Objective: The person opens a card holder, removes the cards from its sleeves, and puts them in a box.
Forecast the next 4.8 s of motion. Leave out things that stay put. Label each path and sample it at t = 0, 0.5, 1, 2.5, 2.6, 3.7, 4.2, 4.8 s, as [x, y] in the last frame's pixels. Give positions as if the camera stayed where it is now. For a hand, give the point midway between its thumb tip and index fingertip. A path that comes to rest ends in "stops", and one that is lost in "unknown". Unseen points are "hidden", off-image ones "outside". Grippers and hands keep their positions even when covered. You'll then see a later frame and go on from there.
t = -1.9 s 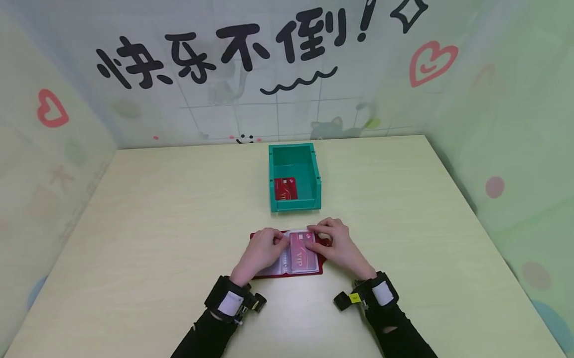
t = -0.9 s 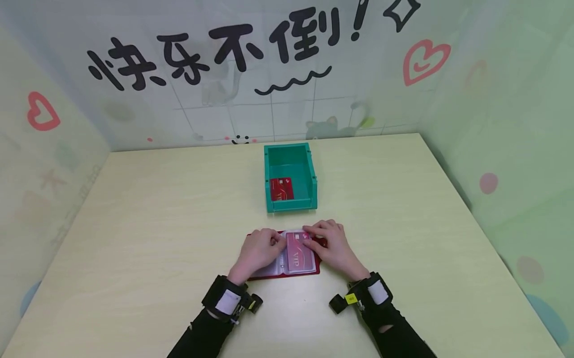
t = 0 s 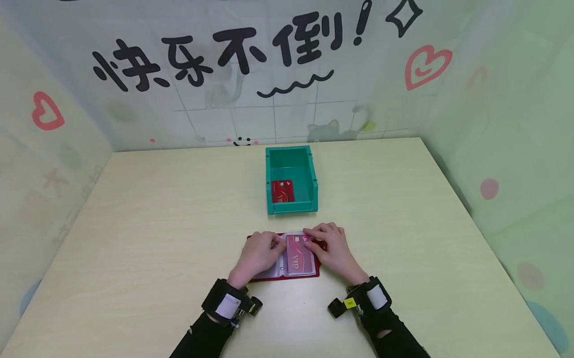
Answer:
red VIP card: [300, 254] [300, 254] [300, 254] [298, 254] [298, 254] [294, 255] [274, 252] [272, 213]
left hand: [281, 244] [282, 245] [282, 243] [281, 245] [281, 245] [277, 250] [265, 239] [265, 199]

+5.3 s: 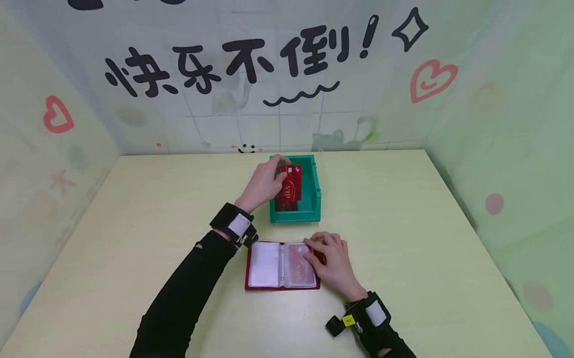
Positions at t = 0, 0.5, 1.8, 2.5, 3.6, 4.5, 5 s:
red VIP card: [290, 184] [288, 196] [285, 200] stops
left hand: [285, 170] [285, 184] [291, 238] [281, 233] [280, 249] stops

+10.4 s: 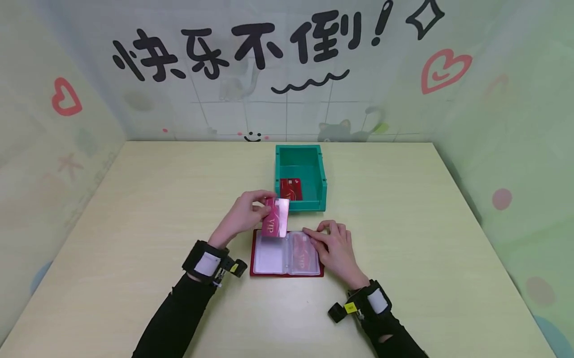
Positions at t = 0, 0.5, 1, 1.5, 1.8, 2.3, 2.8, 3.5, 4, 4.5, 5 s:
red VIP card: [275, 218] [292, 182] [296, 184] [295, 189] [294, 189] [295, 193] [295, 195] [288, 191] stops
left hand: [271, 201] [287, 167] [294, 169] [290, 177] [288, 176] [289, 181] [289, 182] [298, 222] [290, 231] [284, 221] [281, 237]

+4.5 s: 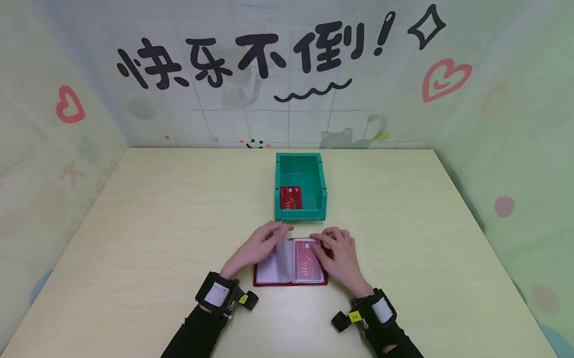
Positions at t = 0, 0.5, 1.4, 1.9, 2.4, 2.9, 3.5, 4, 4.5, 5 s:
red VIP card: [309, 261] [309, 261] [309, 261] [309, 261] [308, 261] [307, 260] [297, 260] [291, 258] [280, 249] [289, 207]
left hand: [287, 228] [284, 244] [288, 242] [289, 243] [288, 243] [288, 244] [282, 244] [282, 242] [276, 231] [284, 193]

